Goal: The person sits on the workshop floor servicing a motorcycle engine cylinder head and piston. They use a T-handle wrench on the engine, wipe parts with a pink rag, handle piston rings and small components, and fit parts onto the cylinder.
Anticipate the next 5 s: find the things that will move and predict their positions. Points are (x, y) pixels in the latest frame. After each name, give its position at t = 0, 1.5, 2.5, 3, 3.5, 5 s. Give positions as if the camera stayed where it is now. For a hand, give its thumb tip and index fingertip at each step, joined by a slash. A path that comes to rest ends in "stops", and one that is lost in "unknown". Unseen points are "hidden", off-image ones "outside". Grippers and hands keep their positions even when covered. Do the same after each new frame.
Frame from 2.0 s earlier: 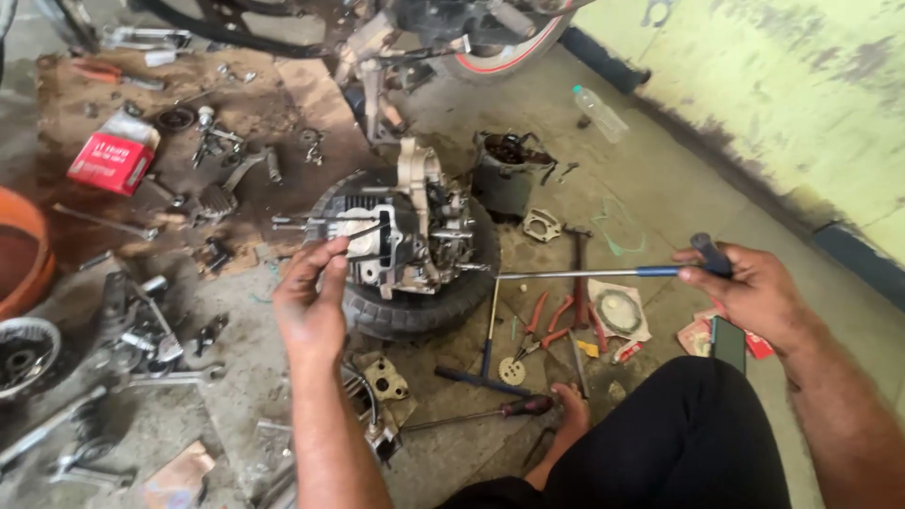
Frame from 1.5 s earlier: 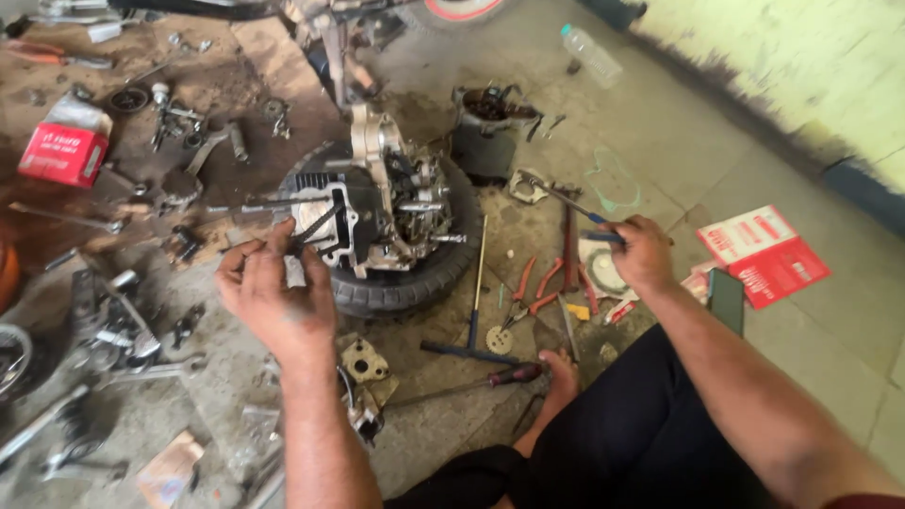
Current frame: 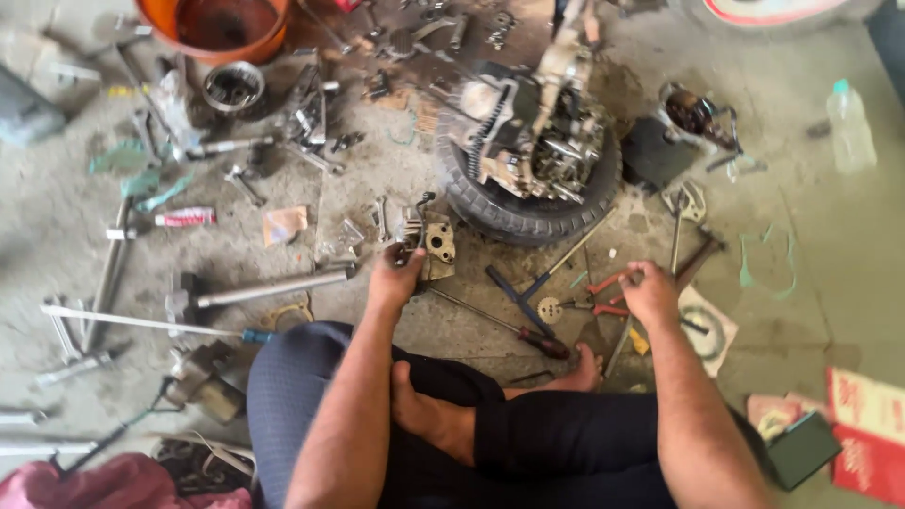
finned metal cylinder head: (426, 243) (416, 265) (420, 228) (455, 261) (472, 286) (468, 293)
small dark rocker arm: hidden hidden hidden hidden (596, 300) (556, 291)
left hand: (421, 251)/(402, 248) (387, 210)/(423, 223) (408, 230)/(382, 215) (452, 287)/(444, 245) (465, 325)/(488, 297) (453, 296)/(429, 266)
right hand: (622, 275)/(634, 263) (466, 264)/(454, 247) (635, 344)/(643, 336) (596, 320)/(601, 317) (590, 295)/(603, 282) (548, 295)/(547, 287)

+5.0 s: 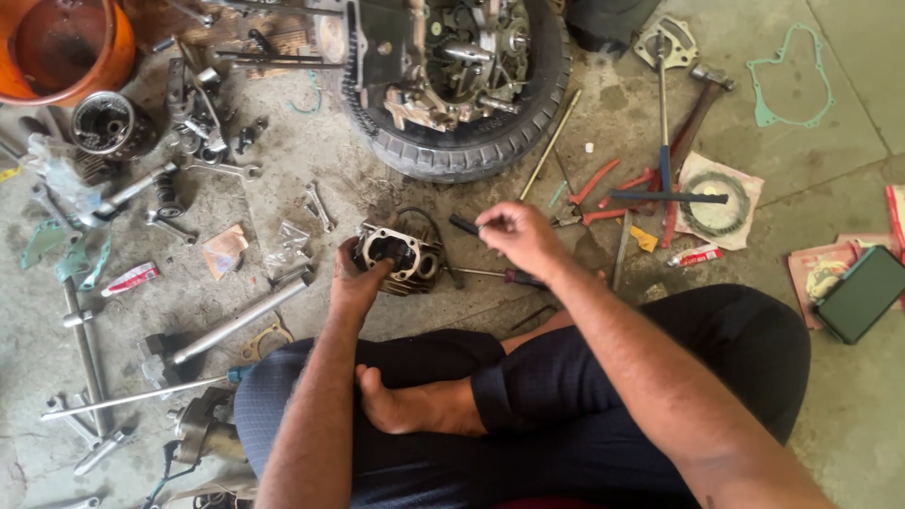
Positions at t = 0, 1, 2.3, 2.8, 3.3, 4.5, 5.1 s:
finned metal cylinder head: (397, 259) (428, 284) (432, 292) (439, 288) (446, 280) stops
small dark rocker arm: (489, 225) (460, 266) (468, 254) (461, 275) hidden hidden hidden
left hand: (388, 263)/(355, 239) (403, 257)/(391, 291) (419, 264)/(405, 259) (417, 332)/(410, 273) (435, 329)/(415, 285) (448, 331)/(426, 294) (450, 332)/(432, 294)
right hand: (482, 232)/(479, 224) (461, 271)/(457, 267) (460, 276)/(471, 238) (460, 279)/(480, 224) (478, 272)/(486, 207) (472, 257)/(467, 226) (469, 265)/(458, 230)

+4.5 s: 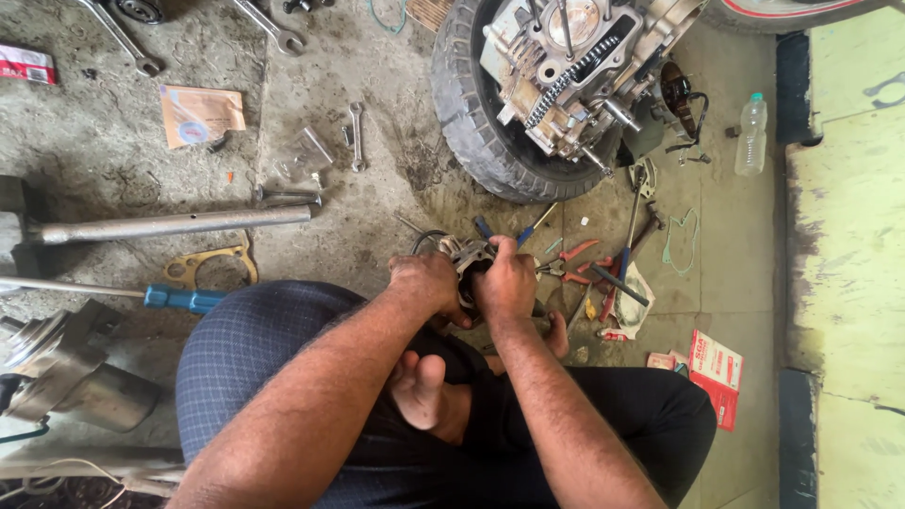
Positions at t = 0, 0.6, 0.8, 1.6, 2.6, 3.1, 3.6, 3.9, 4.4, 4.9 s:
left hand: (467, 332)/(433, 285) (462, 333)/(434, 288) (458, 332)/(432, 288) (446, 319)/(415, 262) (447, 319)/(417, 264) (444, 321)/(412, 265) (442, 325)/(413, 264) (444, 326)/(419, 277) (443, 327)/(419, 274) (428, 307)/(416, 229)
right hand: (482, 269)/(496, 239) (479, 275)/(491, 239) (480, 290)/(505, 230) (470, 287)/(497, 223) (472, 318)/(487, 233) (474, 318)/(492, 228) (463, 309)/(484, 250) (462, 303)/(477, 259) (459, 304)/(474, 269) (565, 242)/(540, 243)

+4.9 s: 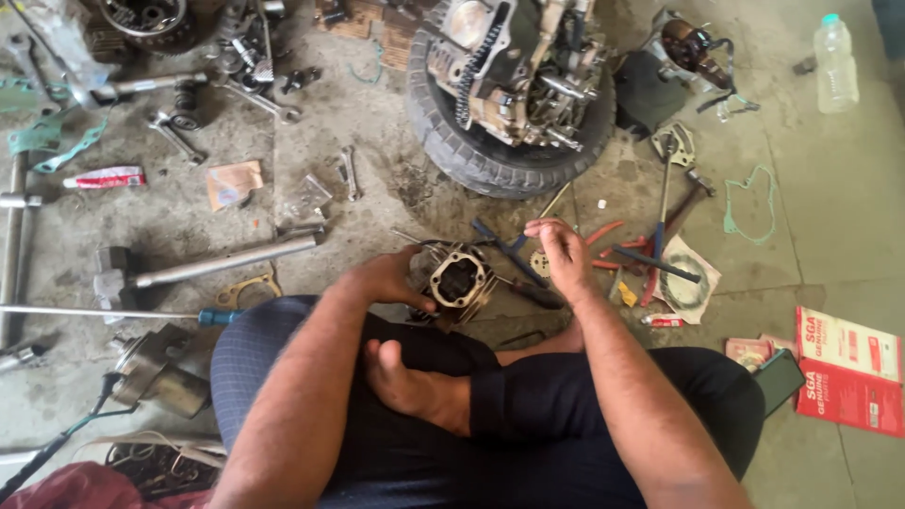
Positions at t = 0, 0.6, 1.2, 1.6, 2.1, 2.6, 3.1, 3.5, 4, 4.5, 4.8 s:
finned metal cylinder head: (454, 281) (459, 284) (459, 279) (473, 272) (464, 291) (445, 249) (431, 246) (438, 247) (424, 261) (425, 266) (420, 268)
small dark rocker arm: hidden hidden hidden hidden (566, 216) (586, 208) (541, 217) (517, 227) (465, 245) stops
left hand: (427, 311)/(415, 243) (476, 312)/(477, 252) (450, 270)/(437, 228) (468, 265)/(477, 221) (473, 287)/(488, 259) (438, 247)/(412, 261) (424, 256)/(412, 273) (425, 260)/(402, 280) (390, 212)/(377, 228) (407, 215)/(394, 223) (424, 239)/(408, 225)
right hand: (552, 224)/(533, 230) (572, 265)/(570, 259) (611, 221)/(610, 217) (561, 219)/(565, 210) (562, 214)/(565, 214) (579, 201)/(581, 199) (527, 221)/(526, 213) (504, 231)/(500, 223) (450, 258)/(448, 249) stops

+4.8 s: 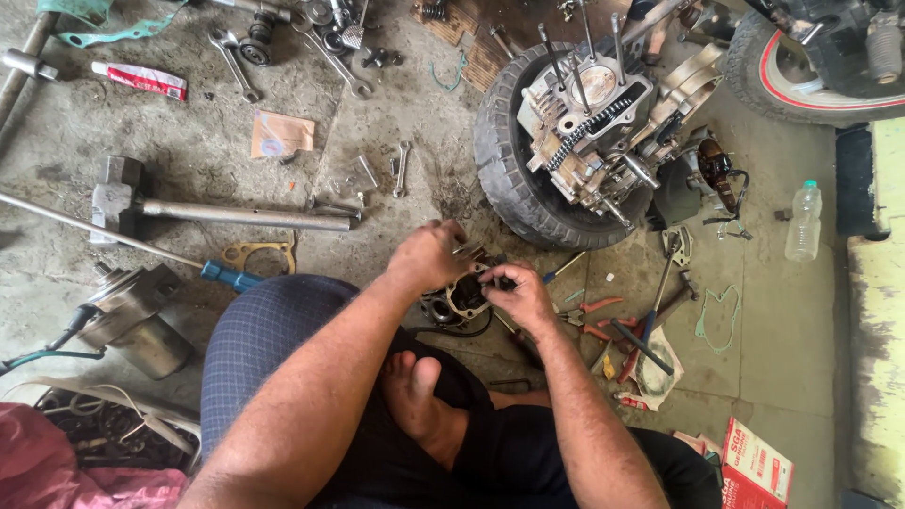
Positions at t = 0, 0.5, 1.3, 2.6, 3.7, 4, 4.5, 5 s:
finned metal cylinder head: (458, 290) (469, 284) (472, 286) (482, 292) (485, 293) (483, 292) (478, 292) (474, 292)
left hand: (477, 265)/(458, 244) (463, 287)/(455, 267) (459, 293)/(455, 271) (468, 267)/(464, 252) (468, 267)/(467, 253) (468, 266)/(467, 247) (468, 264)/(464, 242) (467, 265)/(462, 240)
right hand: (486, 294)/(484, 280) (482, 294)/(483, 279) (481, 291)/(500, 243) (496, 282)/(511, 242) (498, 292)/(519, 240) (494, 300)/(524, 232) (493, 301)/(522, 227) (488, 301)/(521, 225)

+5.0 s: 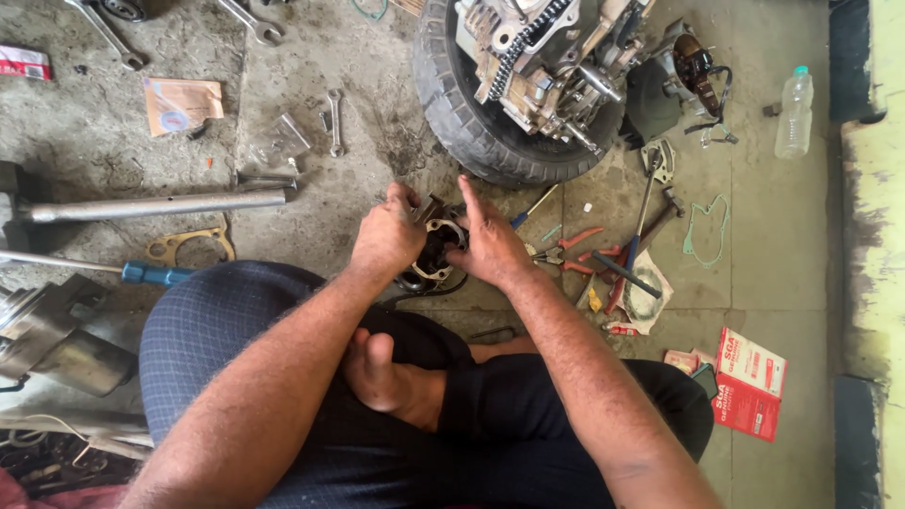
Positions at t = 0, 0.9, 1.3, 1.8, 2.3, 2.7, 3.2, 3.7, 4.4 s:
finned metal cylinder head: (431, 250) (437, 242) (440, 228) (481, 236) (473, 230) (463, 222) (433, 228) (440, 237) (433, 250)
left hand: (417, 224)/(408, 197) (427, 215)/(400, 186) (424, 220)/(395, 182) (486, 282)/(467, 183) (501, 225)/(455, 187) (474, 200)/(435, 129) (417, 179)/(384, 161) (456, 231)/(444, 193) (349, 183)/(326, 163)
right hand: (448, 258)/(470, 171) (625, 251)/(631, 234) (579, 252)/(583, 232) (591, 251)/(597, 230) (582, 251)/(588, 230) (576, 243)/(583, 222) (565, 247)/(567, 226) (524, 273)/(526, 249) (565, 262)/(570, 255)

